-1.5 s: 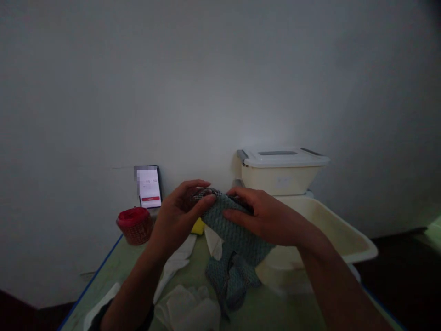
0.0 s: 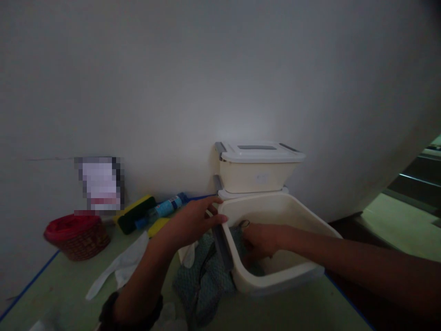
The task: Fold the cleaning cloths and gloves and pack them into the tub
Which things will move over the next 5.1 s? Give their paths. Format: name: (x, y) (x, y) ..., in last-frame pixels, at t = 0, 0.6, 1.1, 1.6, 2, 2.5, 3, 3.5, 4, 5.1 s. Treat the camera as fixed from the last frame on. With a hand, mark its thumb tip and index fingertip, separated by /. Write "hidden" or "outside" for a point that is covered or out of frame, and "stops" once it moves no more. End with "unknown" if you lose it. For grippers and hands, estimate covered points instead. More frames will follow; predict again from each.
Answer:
green knitted cleaning cloth: (203, 280) (203, 280) (206, 290) (178, 253) (136, 272) (120, 291) (129, 286) (143, 243) (129, 275) (154, 218)
left hand: (227, 217)/(225, 208) (225, 216)/(221, 205) (204, 267)/(199, 261) (181, 231)/(188, 233) (138, 229)/(143, 246) (120, 229)/(121, 234) (130, 228)/(140, 236) (106, 228)/(111, 230) (78, 230)/(105, 207) (76, 211)/(91, 176)
right hand: (248, 268)/(256, 261) (252, 272)/(231, 243) (222, 232)/(229, 230) (209, 235)/(213, 221) (119, 270)/(146, 247) (148, 273)/(158, 254) (128, 260)/(137, 257) (165, 191)/(167, 191) (147, 222)/(165, 217) (206, 176)/(199, 175)

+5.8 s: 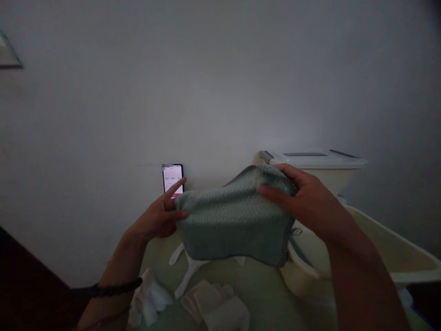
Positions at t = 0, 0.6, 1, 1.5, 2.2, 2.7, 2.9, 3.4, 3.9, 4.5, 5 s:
green knitted cleaning cloth: (236, 218) (226, 223) (222, 200) (205, 215) (186, 207) (178, 222) (180, 215) (208, 186) (226, 211) (230, 206) (226, 210)
right hand: (259, 187)/(258, 182) (290, 239)/(262, 265) (284, 196)/(261, 193) (262, 230)/(246, 234) (224, 210)/(226, 260) (215, 196)/(194, 244) (215, 194)/(200, 208) (244, 182)/(241, 173) (270, 166)/(265, 161) (267, 180)/(264, 172) (269, 193)/(259, 185)

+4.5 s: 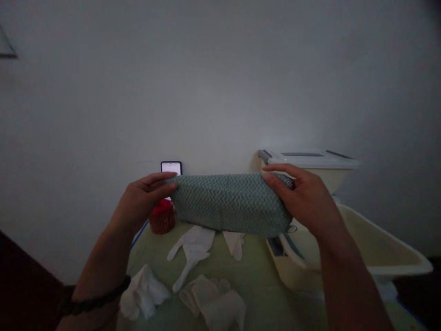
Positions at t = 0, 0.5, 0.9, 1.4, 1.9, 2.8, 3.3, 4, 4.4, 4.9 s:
green knitted cleaning cloth: (229, 202) (225, 207) (221, 204) (199, 232) (210, 218) (218, 201) (222, 215) (226, 224) (217, 227) (218, 226)
left hand: (178, 187)/(176, 176) (183, 195)/(183, 188) (181, 191)/(178, 189) (205, 203)/(201, 200) (186, 175)/(185, 179) unknown
right hand: (266, 178)/(263, 170) (267, 191)/(258, 182) (266, 202)/(259, 201) (211, 225)/(213, 213) (238, 204)/(235, 211) (262, 179)/(257, 177) (254, 202)/(247, 194) (236, 193)/(236, 198) (236, 202)/(230, 186) (239, 199)/(239, 198)

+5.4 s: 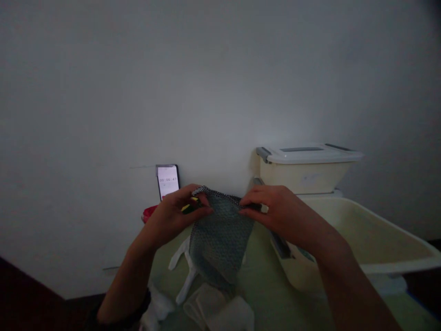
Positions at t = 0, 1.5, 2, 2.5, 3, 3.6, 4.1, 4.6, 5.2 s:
green knitted cleaning cloth: (219, 237) (224, 232) (223, 224) (233, 232) (247, 239) (248, 237) (221, 235) (226, 251) (211, 240)
left hand: (210, 211)/(206, 205) (198, 195)/(191, 187) (206, 192)/(199, 178) (228, 220)/(220, 206) (230, 234)/(229, 218) (236, 231)/(229, 217) (228, 218)/(232, 216) (218, 241)/(213, 237) (193, 205)/(193, 203)
right hand: (242, 211)/(237, 210) (250, 196)/(252, 191) (253, 194)/(251, 184) (250, 191)/(248, 186) (281, 179)/(273, 179) (245, 194)/(250, 193) (253, 223)/(249, 206) (263, 204)/(264, 205) (265, 232)/(260, 230)

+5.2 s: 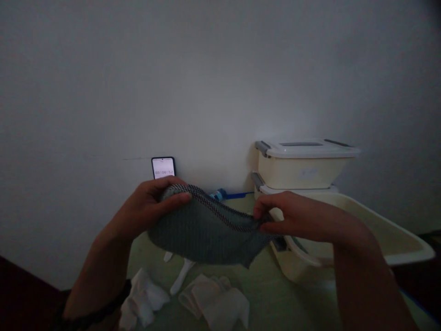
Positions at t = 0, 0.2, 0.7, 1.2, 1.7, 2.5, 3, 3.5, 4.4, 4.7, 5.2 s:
green knitted cleaning cloth: (207, 232) (215, 244) (216, 243) (217, 232) (216, 232) (218, 231) (219, 232) (221, 228) (228, 222) (225, 221) (233, 205)
left hand: (189, 196)/(189, 194) (216, 212)/(217, 207) (209, 208)/(210, 205) (211, 202)/(206, 197) (209, 200)/(208, 198) (212, 206)/(212, 199) (212, 206)/(217, 204) (203, 209)/(204, 202) (204, 196)/(205, 194) (200, 186)/(203, 183) (203, 181)/(210, 175)
right hand: (262, 225)/(257, 223) (242, 230)/(238, 214) (234, 217)/(234, 219) (236, 215)/(237, 219) (232, 212)/(233, 217) (226, 207)/(227, 207) (226, 206)/(224, 207) (238, 200)/(237, 199) (243, 192)/(242, 189) (234, 194)/(236, 181) (239, 179)/(233, 180)

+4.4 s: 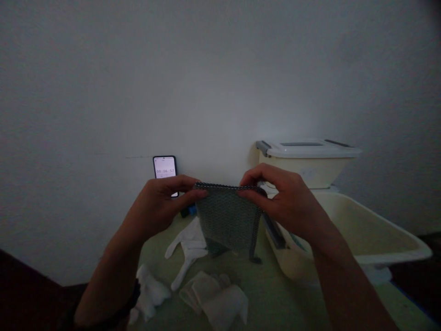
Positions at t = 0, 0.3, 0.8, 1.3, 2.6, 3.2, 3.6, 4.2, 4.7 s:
green knitted cleaning cloth: (229, 220) (225, 219) (233, 204) (224, 206) (220, 230) (228, 222) (235, 221) (220, 213) (227, 204)
left hand: (205, 195)/(206, 192) (201, 185)/(204, 182) (204, 180)/(211, 174) (201, 179)/(204, 175) (224, 196)/(216, 191) (210, 215)/(217, 209) (206, 213)/(209, 212) (207, 201)/(212, 200) (205, 201)/(203, 199)
right hand: (243, 191)/(242, 188) (234, 193)/(237, 180) (239, 179)/(233, 180) (241, 193)/(242, 149) (236, 209)/(231, 195) (246, 213)/(234, 200) (253, 199)/(250, 200) (246, 200)/(246, 212) (253, 194)/(248, 196)

